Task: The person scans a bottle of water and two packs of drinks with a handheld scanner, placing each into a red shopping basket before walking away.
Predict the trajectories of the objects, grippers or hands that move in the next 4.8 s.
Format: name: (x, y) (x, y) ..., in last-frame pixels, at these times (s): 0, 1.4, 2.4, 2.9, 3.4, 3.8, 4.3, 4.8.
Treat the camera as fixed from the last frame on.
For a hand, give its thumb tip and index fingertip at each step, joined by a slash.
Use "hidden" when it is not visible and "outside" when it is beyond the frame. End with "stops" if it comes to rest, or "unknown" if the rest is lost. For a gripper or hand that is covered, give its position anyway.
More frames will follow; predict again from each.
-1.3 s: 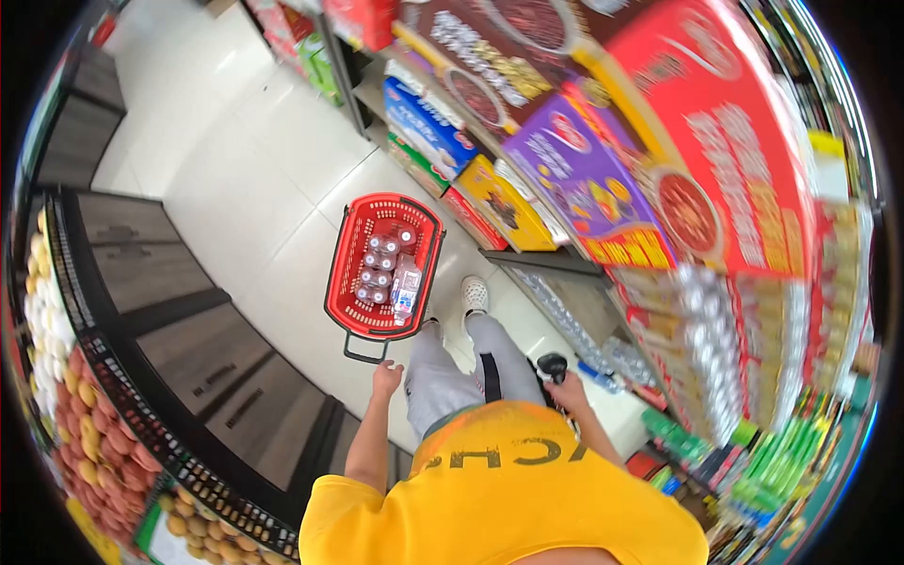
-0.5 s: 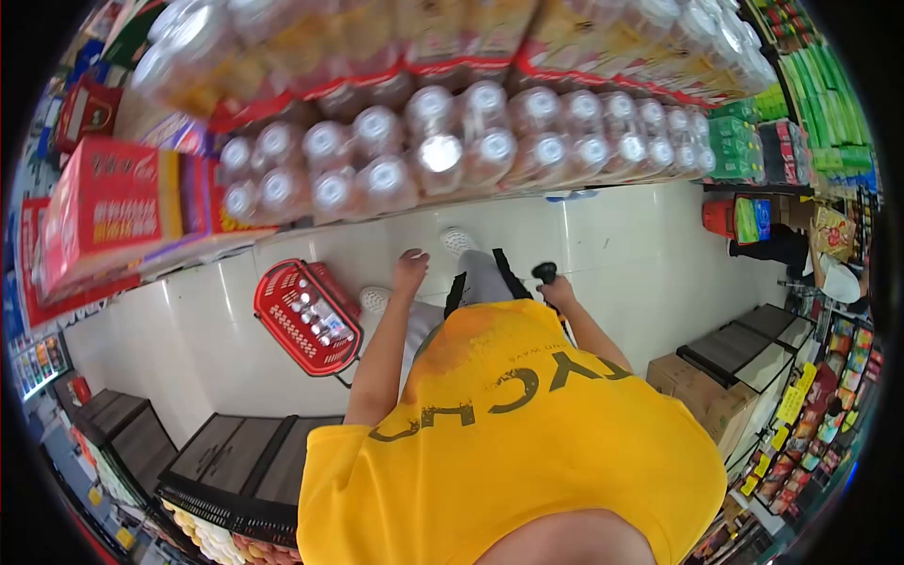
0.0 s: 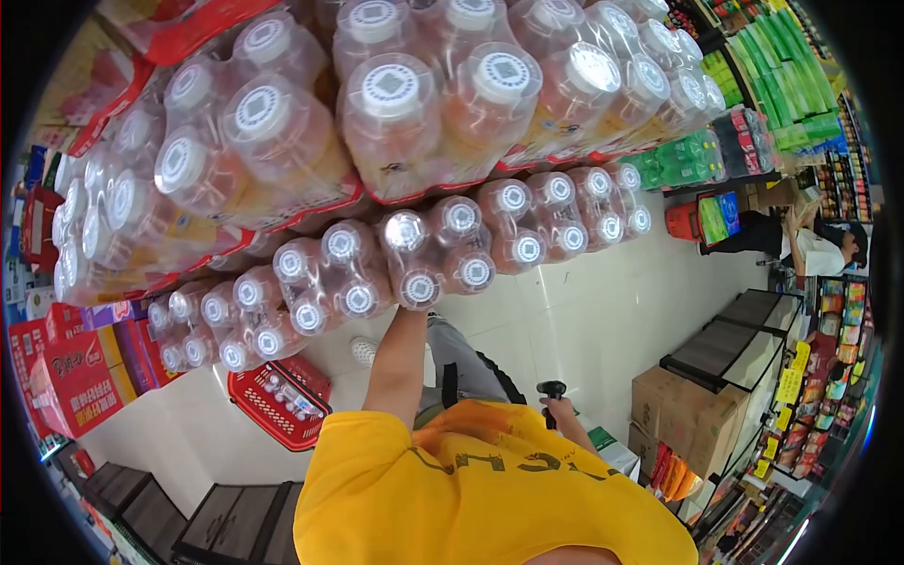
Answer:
black handheld barcode scanner: (551, 393) (216, 448) (198, 483) (236, 516) (240, 530) (241, 519) (248, 491) (249, 436)
clear water bottle with blue label: hidden (258, 453) (270, 475) (249, 477) (244, 471) (252, 470) (273, 449) (317, 479)
left hand: (421, 256)/(431, 252) (270, 520)/(227, 498) (232, 531)/(251, 494) (211, 518)/(215, 495) (214, 513)/(213, 482) (218, 508)/(222, 485) (238, 478)/(249, 463) (281, 497)/(288, 483)
right hand: (543, 400)/(546, 404) (226, 469)/(218, 446) (227, 515)/(206, 481) (256, 536)/(243, 518) (264, 552)/(249, 533) (264, 540)/(247, 520) (270, 512)/(261, 498) (268, 459)/(265, 447)

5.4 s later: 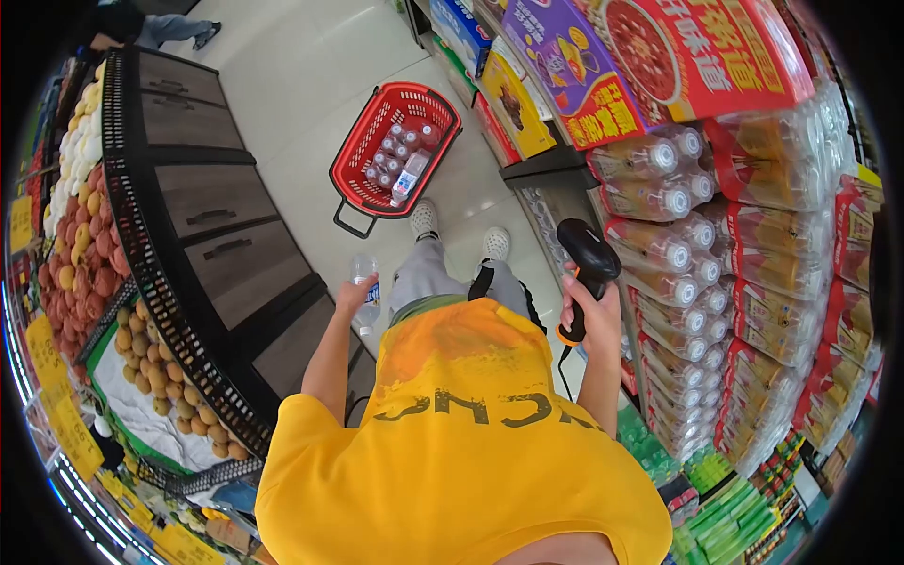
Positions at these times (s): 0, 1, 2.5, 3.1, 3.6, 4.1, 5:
black handheld barcode scanner: (588, 258) (502, 243) (518, 299) (545, 298) (598, 354) (598, 357) (688, 463)
clear water bottle with blue label: (364, 294) (377, 175) (412, 170) (412, 170) (412, 170) hidden hidden
left hand: (375, 276)/(357, 290) (375, 168)/(368, 166) (350, 296)/(351, 293) (400, 207)/(401, 207) (632, 281)/(629, 277) (646, 283)/(644, 287) (605, 321)/(599, 313)
right hand: (568, 279)/(571, 266) (484, 255)/(492, 255) (502, 310)/(510, 313) (529, 308)/(539, 305) (586, 362)/(593, 360) (585, 366)/(591, 362) (690, 463)/(691, 455)

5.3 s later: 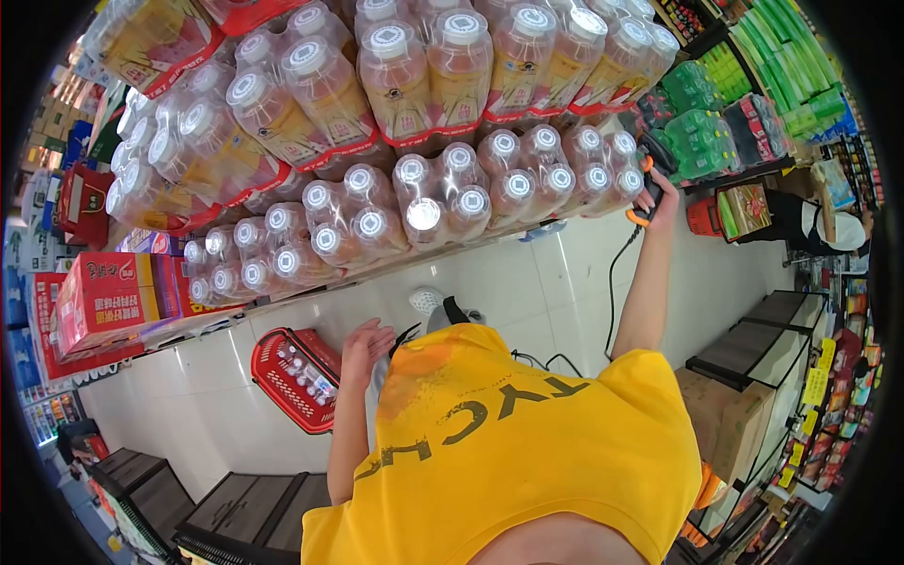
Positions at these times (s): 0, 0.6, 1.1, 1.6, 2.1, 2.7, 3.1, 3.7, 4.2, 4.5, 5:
black handheld barcode scanner: (654, 164) (698, 269) (467, 477) (499, 388) (512, 395) (409, 414) (355, 428) (283, 397) (257, 392) (263, 370) (283, 339)
red-wrapped four-pack of yellow drinks: (607, 168) (609, 277) (436, 328) (407, 379) (390, 351) (331, 361) (323, 389) (326, 407) (281, 417) (277, 412) (279, 444)
left hand: (370, 328)/(378, 320) (525, 312)/(542, 319) (430, 304)/(453, 285) (368, 371)/(382, 320) (337, 343)/(362, 287) (300, 359)/(333, 327) (302, 383)/(331, 355) (295, 409)/(313, 390) (254, 433)/(277, 442) (255, 431)/(271, 434) (277, 462)/(285, 455)
right hand: (655, 171)/(645, 162) (679, 289)/(672, 274) (501, 490)/(461, 463) (508, 451)/(499, 393) (533, 447)/(528, 420) (444, 408)/(398, 404) (382, 430)/(348, 422) (298, 420)/(294, 408) (267, 407)/(267, 403) (269, 379)/(274, 381) (288, 348)/(292, 345)

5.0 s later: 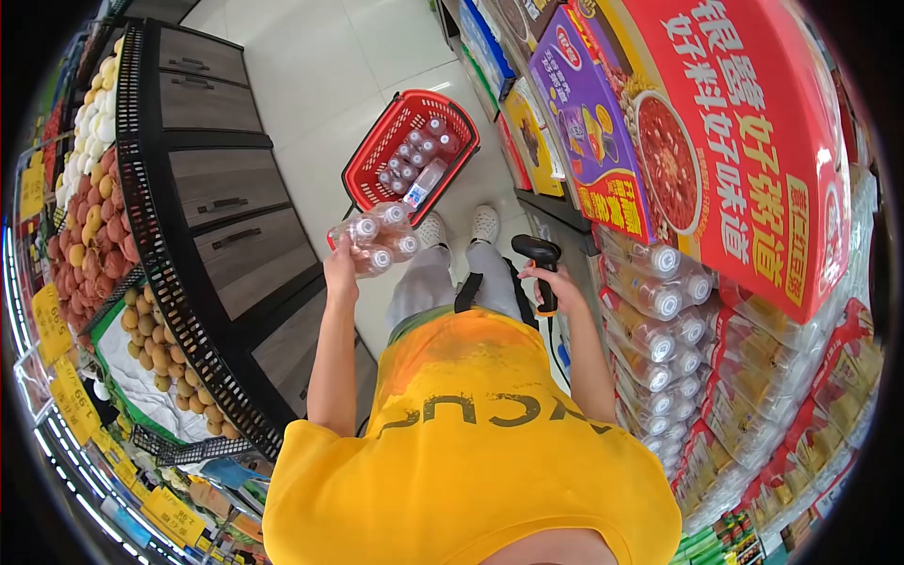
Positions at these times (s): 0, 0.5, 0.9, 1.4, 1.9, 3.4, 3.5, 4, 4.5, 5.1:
black handheld barcode scanner: (538, 257) (546, 318) (511, 334) (507, 317) (506, 337) (571, 470) (590, 495) (653, 496) (655, 498) (640, 525)
red-wrapped four-pack of yellow drinks: (376, 237) (383, 172) (380, 177) stops
red-wrapped four-pack of yellow drinks: (648, 452) (648, 452) (648, 452) (648, 452) (648, 452) (648, 452) (648, 452) (648, 452) (648, 454) (637, 481)
left hand: (343, 236)/(359, 245) (356, 173)/(368, 178) (359, 185)/(366, 187) (359, 188)/(368, 192) (359, 244)/(361, 247) (525, 306)/(521, 301) (523, 308)/(519, 304) (515, 315)/(510, 311) (514, 314)/(511, 308) (573, 387)/(573, 377)
right hand: (530, 270)/(530, 268) (537, 326)/(539, 329) (499, 342)/(503, 343) (496, 326)/(497, 328) (488, 348)/(495, 346) (556, 479)/(561, 473) (575, 500)/(580, 494) (640, 499)/(648, 491) (642, 502)/(649, 496) (634, 523)/(639, 517)

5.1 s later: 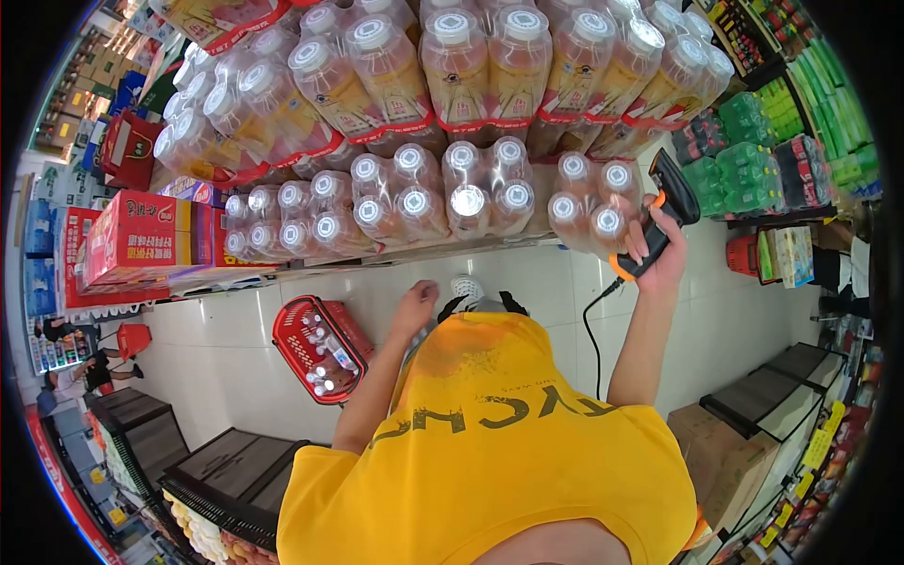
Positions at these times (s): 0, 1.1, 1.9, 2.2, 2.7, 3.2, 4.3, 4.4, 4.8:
black handheld barcode scanner: (671, 198) (554, 455) (434, 289) (451, 285) (444, 408) (400, 414) (248, 386) (245, 380) (243, 334)
red-wrapped four-pack of yellow drinks: (593, 202) (429, 310) (409, 348) (412, 336) (381, 323) (356, 354) (299, 406) (292, 402) (266, 376)
left hand: (436, 291)/(435, 286) (392, 265)/(444, 251) (319, 320)/(398, 259) (360, 296)/(404, 256) (363, 296)/(394, 277) (345, 326)/(375, 306) (289, 410)/(302, 392) (278, 411)/(290, 391) (249, 397)/(264, 399)
right hand: (659, 212)/(650, 200) (534, 438)/(524, 394) (451, 361)/(459, 332) (461, 361)/(460, 312) (481, 411)/(442, 398) (432, 420)/(403, 411) (256, 405)/(262, 400) (254, 398)/(260, 393) (248, 344)/(253, 347)

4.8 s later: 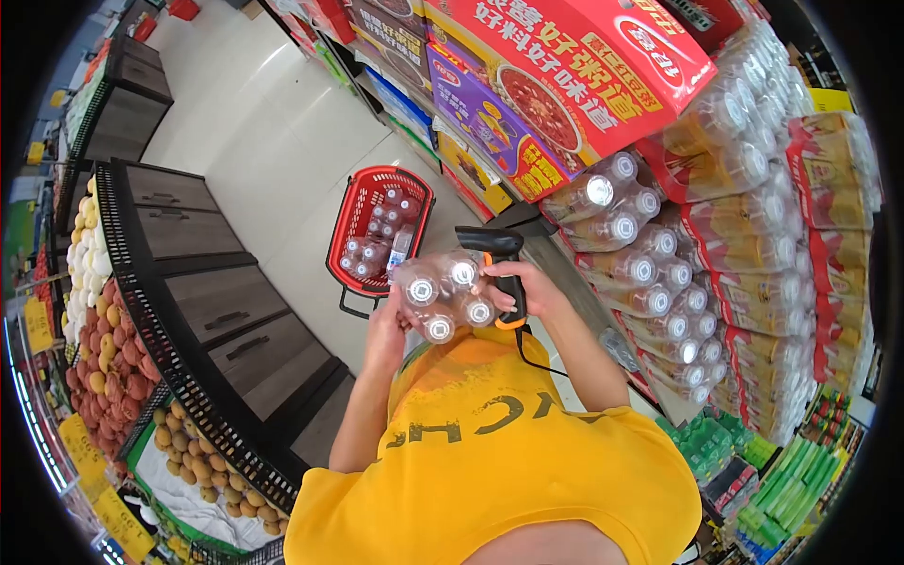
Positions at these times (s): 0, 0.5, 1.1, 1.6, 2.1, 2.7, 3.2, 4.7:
black handheld barcode scanner: (494, 251) (500, 233) (507, 267) (498, 301) (488, 279) (555, 290) (708, 390) (726, 412)
red-wrapped four-pack of yellow drinks: (444, 295) (389, 277) (382, 203) (373, 224) stops
left hand: (390, 286)/(410, 309) (363, 268)/(374, 285) (357, 207)/(367, 214) (354, 231)/(365, 227) (372, 235)/(374, 246) (387, 249)/(387, 253) (489, 267)/(489, 270) (530, 277)/(527, 276)
right hand: (491, 269)/(486, 272) (501, 251)/(501, 249) (499, 280)/(503, 280) (489, 310)/(492, 312) (476, 297)/(486, 300) (542, 318)/(550, 308) (690, 409)/(716, 380) (718, 412)/(718, 405)

